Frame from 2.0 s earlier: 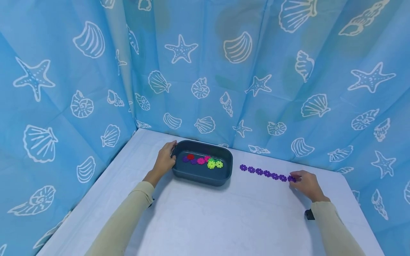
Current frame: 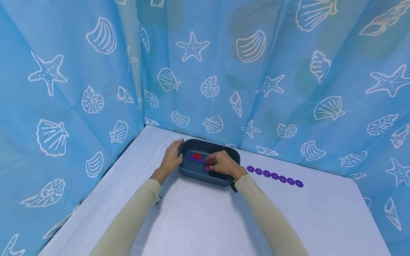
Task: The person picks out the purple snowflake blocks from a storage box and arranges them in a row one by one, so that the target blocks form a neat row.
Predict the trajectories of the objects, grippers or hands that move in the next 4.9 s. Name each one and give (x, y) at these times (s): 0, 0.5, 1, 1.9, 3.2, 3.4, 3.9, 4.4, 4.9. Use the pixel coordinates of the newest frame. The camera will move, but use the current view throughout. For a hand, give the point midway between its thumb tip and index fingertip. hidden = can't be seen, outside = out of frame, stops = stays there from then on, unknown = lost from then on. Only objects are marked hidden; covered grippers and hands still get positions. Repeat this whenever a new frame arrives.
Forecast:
purple snowflake block: (208, 161) (209, 162) (211, 161) (213, 154) (307, 181) (310, 184) stops
right hand: (210, 162) (211, 160) (212, 161) (216, 153) (304, 179) (307, 182) (305, 184) (299, 169) (234, 144)

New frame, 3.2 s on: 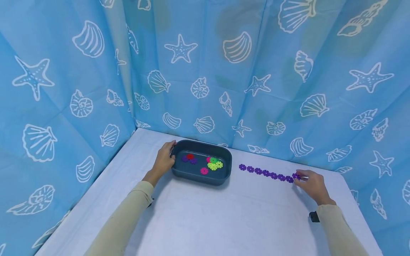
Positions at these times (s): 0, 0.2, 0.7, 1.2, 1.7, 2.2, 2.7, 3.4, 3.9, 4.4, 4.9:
right hand: (294, 175) (296, 178) (295, 179) (289, 165) (225, 143) (196, 153) (193, 160) (197, 160) stops

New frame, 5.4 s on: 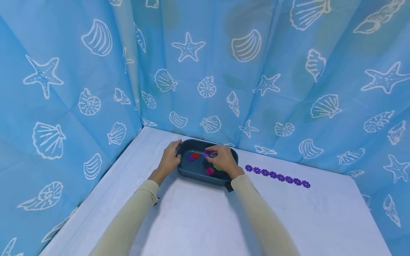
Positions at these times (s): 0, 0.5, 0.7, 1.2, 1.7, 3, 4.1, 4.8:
purple snowflake block: (206, 154) (244, 148) (264, 154) (306, 178) (316, 189) stops
purple snowflake block: (191, 159) (191, 159) (191, 159) (191, 159) (191, 159) (191, 159) hidden (200, 163)
right hand: (209, 153) (246, 147) (266, 154) (305, 177) (316, 188) (247, 144) (194, 162) (201, 160)

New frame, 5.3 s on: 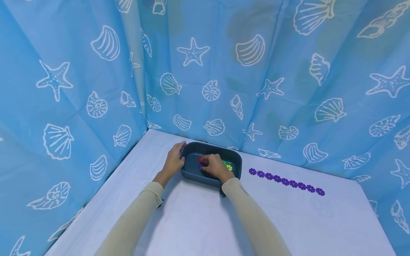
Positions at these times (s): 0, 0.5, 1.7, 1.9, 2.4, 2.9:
purple snowflake block: (204, 164) (204, 166) (264, 156) (288, 166) (321, 186) (332, 195)
right hand: (203, 163) (204, 164) (263, 155) (286, 164) (317, 184) (328, 193)

